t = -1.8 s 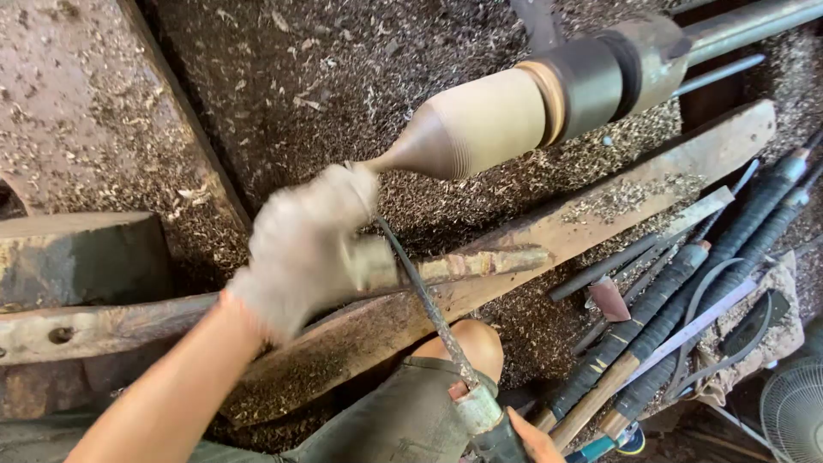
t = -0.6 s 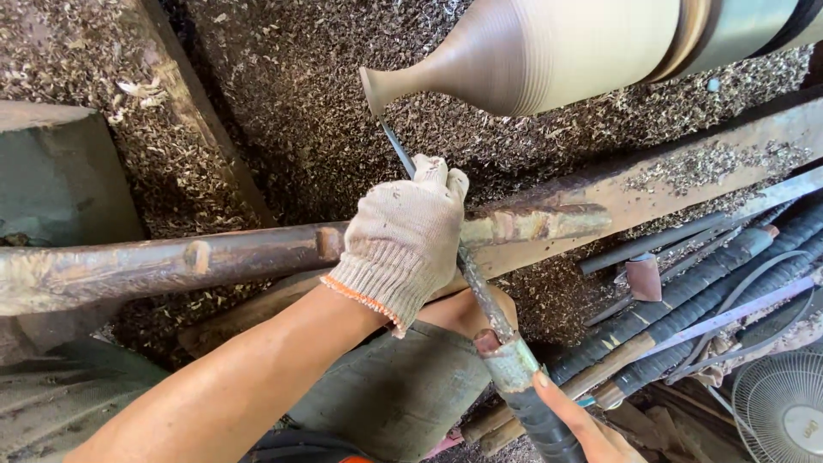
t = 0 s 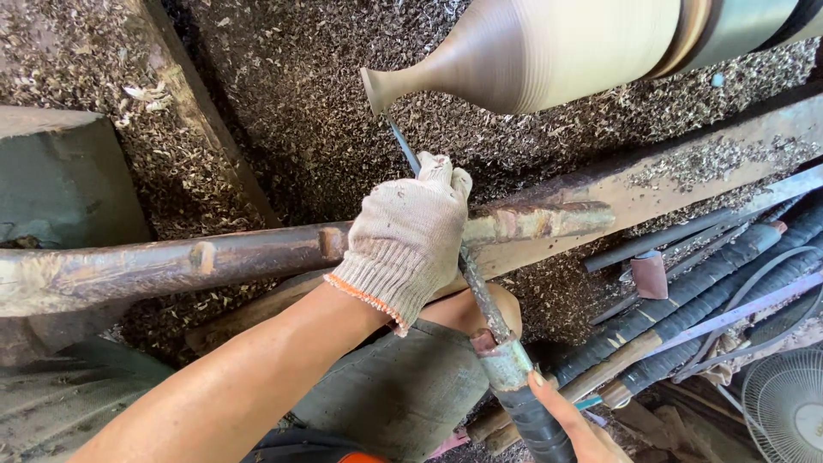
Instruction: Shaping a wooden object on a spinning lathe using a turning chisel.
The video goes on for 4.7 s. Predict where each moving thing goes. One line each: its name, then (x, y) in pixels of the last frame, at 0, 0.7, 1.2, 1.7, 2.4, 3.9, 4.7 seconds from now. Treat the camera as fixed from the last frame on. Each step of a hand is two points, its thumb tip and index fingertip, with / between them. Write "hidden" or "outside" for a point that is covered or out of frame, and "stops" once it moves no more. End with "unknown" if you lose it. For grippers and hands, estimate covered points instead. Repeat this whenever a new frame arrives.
turning chisel with black-wrapped handle: (496, 332) (482, 336) (473, 342) (459, 345) (436, 360) (454, 319) (434, 326)
left hand: (444, 224)/(449, 186) (468, 200)/(450, 180) (474, 182)/(453, 185) (474, 191)/(456, 186) (465, 218)/(471, 196) (451, 246)/(471, 206) (443, 250)/(469, 218)
right hand: (540, 438)/(542, 385) outside/(516, 384) outside/(509, 399) outside/(488, 406) outside/(458, 429) outside/(450, 388) outside/(416, 399)

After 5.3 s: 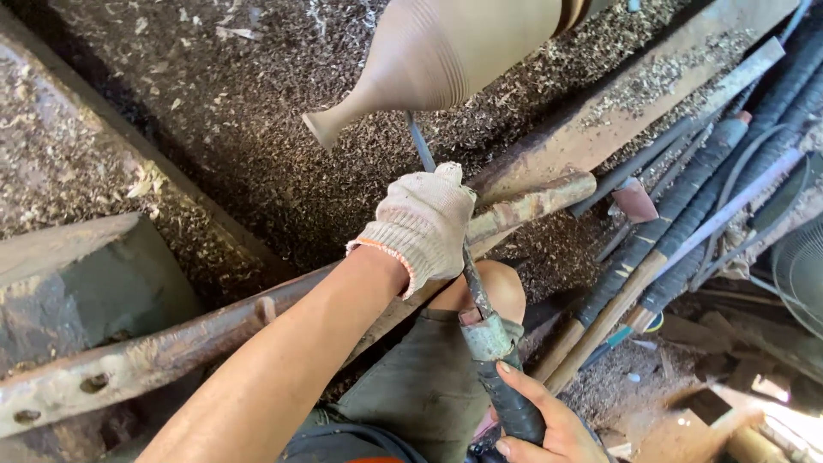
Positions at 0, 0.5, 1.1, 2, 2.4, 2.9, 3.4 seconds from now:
turning chisel with black-wrapped handle: (482, 310) (490, 304) (481, 311) (452, 322) (473, 315) (490, 299) (489, 319)
left hand: (451, 251)/(450, 222) (456, 253)/(446, 216) (453, 256)/(453, 224) (439, 262)/(452, 227) (447, 253)/(447, 228) (458, 249)/(449, 217) (400, 108)/(363, 37)
right hand: (503, 449)/(502, 375) (524, 427)/(512, 357) (502, 453)/(500, 379) outside/(457, 387) (484, 460)/(485, 383) (523, 432)/(509, 355) (536, 356)/(517, 348)

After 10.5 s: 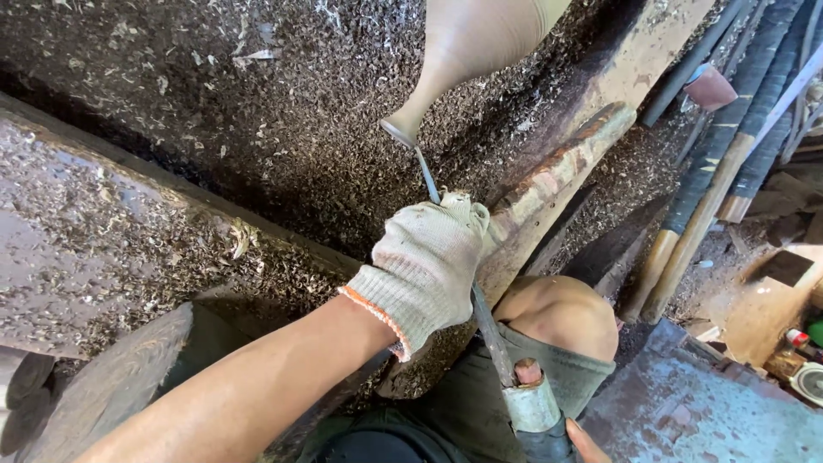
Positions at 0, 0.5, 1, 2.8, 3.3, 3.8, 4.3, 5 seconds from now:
turning chisel with black-wrapped handle: (512, 378) (517, 376) (524, 378) hidden (513, 280) (501, 271) (561, 267) (590, 272)
long wooden tool-rest pole with holes: (495, 231) (495, 231) (495, 231) (495, 231) (495, 231) (495, 231) (292, 272) (314, 314)
left hand: (463, 285)/(463, 236) (467, 281)/(476, 236) (470, 276)/(469, 240) (380, 187)/(345, 138) (394, 113)/(347, 84) (421, 142)/(350, 69) (287, 301)/(258, 301) (541, 198)/(578, 135)

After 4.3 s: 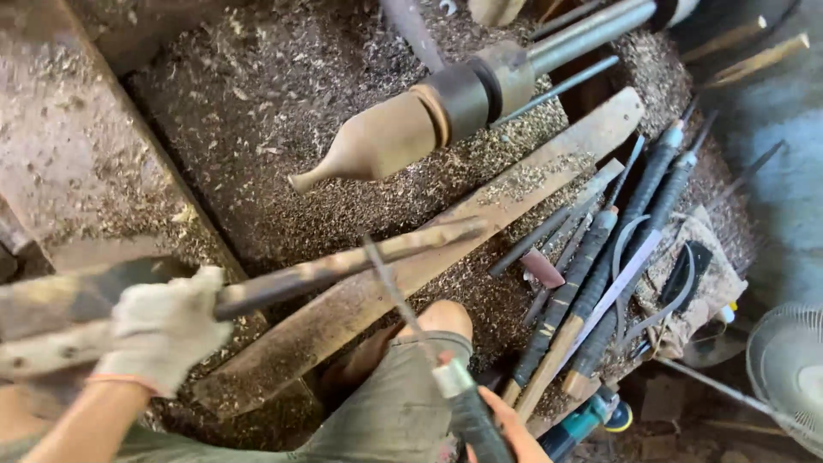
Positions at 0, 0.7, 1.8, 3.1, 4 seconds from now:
turning chisel with black-wrapped handle: (441, 360) (436, 340) (449, 330) (438, 339) (462, 328)
long wooden tool-rest pole with holes: (231, 301) (298, 326) stops
left hand: (219, 309)/(199, 303) (406, 280)/(433, 248) (414, 284)/(413, 265) (407, 290)/(407, 271) (414, 286)/(407, 274)
right hand: (475, 451)/(475, 386) (452, 454)/(474, 382) (482, 447)/(486, 362) (450, 460)/(475, 378) (515, 435)/(508, 358)

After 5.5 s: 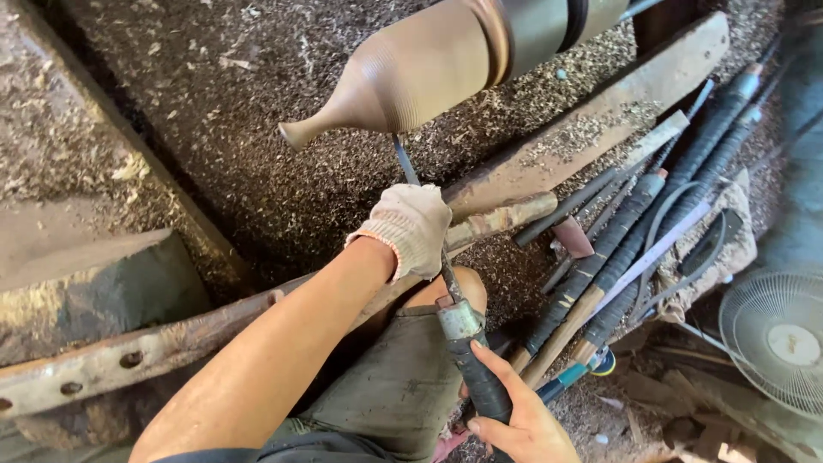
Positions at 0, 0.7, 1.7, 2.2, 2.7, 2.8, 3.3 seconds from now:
turning chisel with black-wrapped handle: (454, 298) (468, 281) (447, 301) (448, 301) (452, 290) stops
left hand: (426, 257)/(421, 239) (430, 246)/(423, 230) (423, 263)/(428, 235) (424, 261)/(424, 237) (413, 255)/(405, 234) stops
right hand: (474, 426)/(473, 343) (510, 394)/(494, 317) (450, 433)/(454, 366) (457, 431)/(459, 360) (490, 411)/(479, 341) (497, 404)/(482, 333) (485, 409)/(473, 341)

